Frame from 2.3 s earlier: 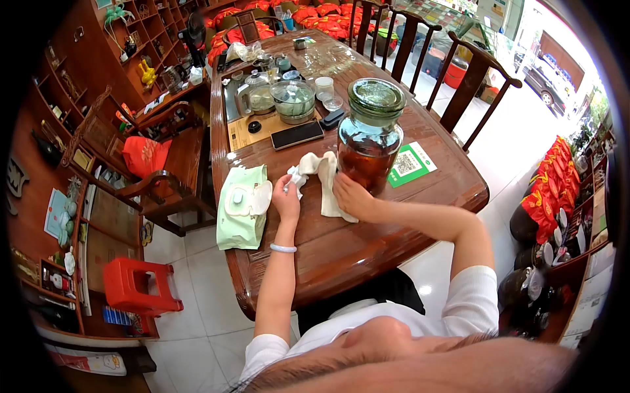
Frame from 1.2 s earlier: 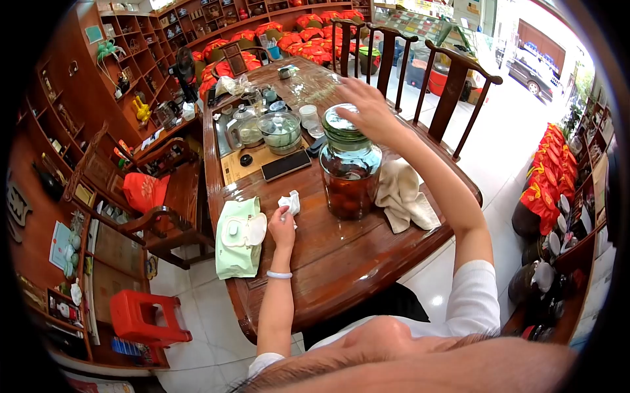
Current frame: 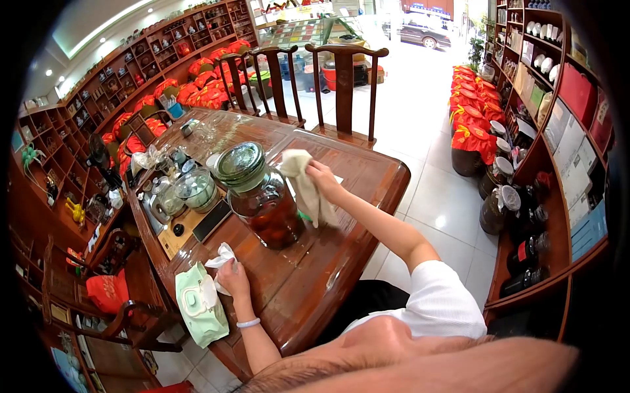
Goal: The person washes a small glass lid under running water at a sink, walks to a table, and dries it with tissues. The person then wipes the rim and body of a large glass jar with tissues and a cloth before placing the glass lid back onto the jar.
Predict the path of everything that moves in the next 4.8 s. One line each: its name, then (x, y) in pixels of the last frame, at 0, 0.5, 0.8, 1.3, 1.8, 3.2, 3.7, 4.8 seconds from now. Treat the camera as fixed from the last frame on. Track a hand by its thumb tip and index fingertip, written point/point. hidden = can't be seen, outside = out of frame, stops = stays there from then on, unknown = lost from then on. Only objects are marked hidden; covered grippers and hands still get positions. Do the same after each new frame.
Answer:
beige cloth: (307, 187) (306, 217) (288, 190) (306, 231) (296, 195) (314, 216) (310, 206) (310, 206)
crumpled white tissue: (222, 258) (223, 256) (223, 255) (225, 260) (224, 259) (224, 255) (223, 234) (225, 216)
small translucent plastic container: (214, 162) (214, 162) (214, 162) (214, 162) (214, 162) (214, 162) (214, 162) (205, 152)
left hand: (237, 264)/(231, 260) (238, 264)/(232, 259) (239, 264)/(233, 259) (241, 264)/(239, 260) (243, 265)/(236, 260) (249, 264)/(241, 259) (235, 244)/(236, 241) (244, 232)/(242, 224)
right hand: (302, 170)/(297, 169) (296, 197)/(292, 193) (276, 210)/(282, 188) (303, 235)/(300, 222) (297, 183)/(295, 172) (306, 205)/(313, 202) (285, 181)/(284, 177) (208, 153)/(203, 139)

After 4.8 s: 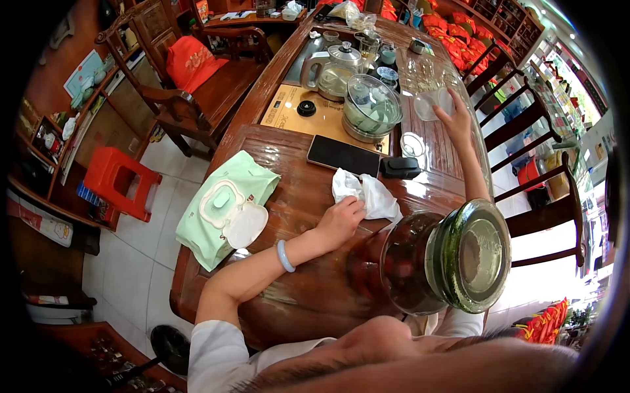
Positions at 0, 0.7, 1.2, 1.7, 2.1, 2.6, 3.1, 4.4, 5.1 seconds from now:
beige cloth: (421, 324) (421, 324) (421, 324) (447, 357) (472, 329) (476, 334) (444, 345) (374, 265) (389, 357)
crumpled white tissue: (364, 195) (364, 207) (355, 216) stops
small translucent plastic container: (432, 104) (376, 187) (377, 199) stops
black smartphone: (344, 156) (344, 156) (344, 156) (351, 155) (293, 145) (285, 152) stops
left hand: (354, 220)/(363, 214) (356, 211)/(355, 209) (344, 199)/(348, 193) (333, 171)/(342, 138) (273, 159)/(285, 127) (334, 184)/(333, 151) (387, 258)/(386, 214) (379, 245)/(387, 216) (401, 322)/(412, 311)
right hand: (432, 110)/(445, 91) (379, 204)/(374, 167) (448, 284)/(453, 272) (485, 334)/(484, 318) (488, 282)/(488, 260) (464, 277)/(475, 262) (437, 299)/(442, 281) (415, 288)/(427, 269) (416, 291)/(426, 268)

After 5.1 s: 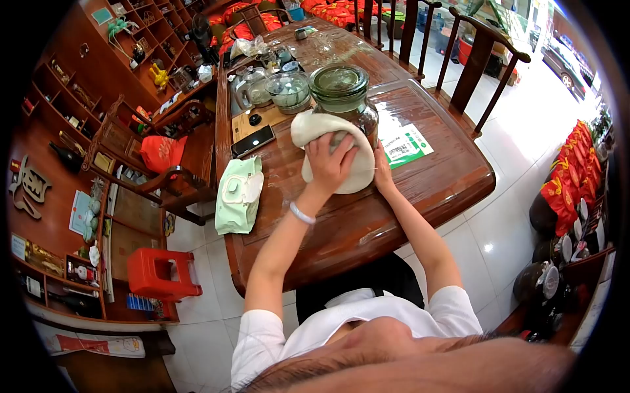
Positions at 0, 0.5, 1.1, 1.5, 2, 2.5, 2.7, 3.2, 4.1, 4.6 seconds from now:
beige cloth: (333, 147) (328, 184) (313, 147) (310, 153) (342, 179) (393, 178) (389, 138) (382, 142) (376, 95) (382, 129)
left hand: (355, 153)/(347, 137) (368, 189)/(372, 181) (285, 118)/(291, 113) (311, 97)/(320, 94) (352, 175)/(324, 157) (378, 189)/(372, 170) (343, 133)/(310, 112) (365, 109)/(315, 84) (364, 115)/(329, 83) (364, 126)/(331, 85)
right hand: (376, 150)/(376, 138) (386, 147)/(376, 141) (380, 148)/(375, 141) (377, 149)/(376, 140) (377, 149)/(376, 140) (400, 173)/(395, 164) (385, 146)/(388, 126) (360, 103)/(355, 104) (352, 76)/(348, 86) (352, 109)/(352, 114)

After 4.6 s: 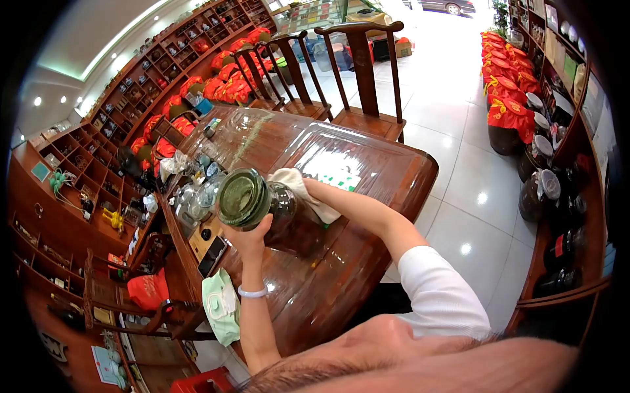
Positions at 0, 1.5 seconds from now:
beige cloth: (303, 192) (303, 278)
right hand: (268, 191)/(272, 194) (293, 277)/(296, 278)

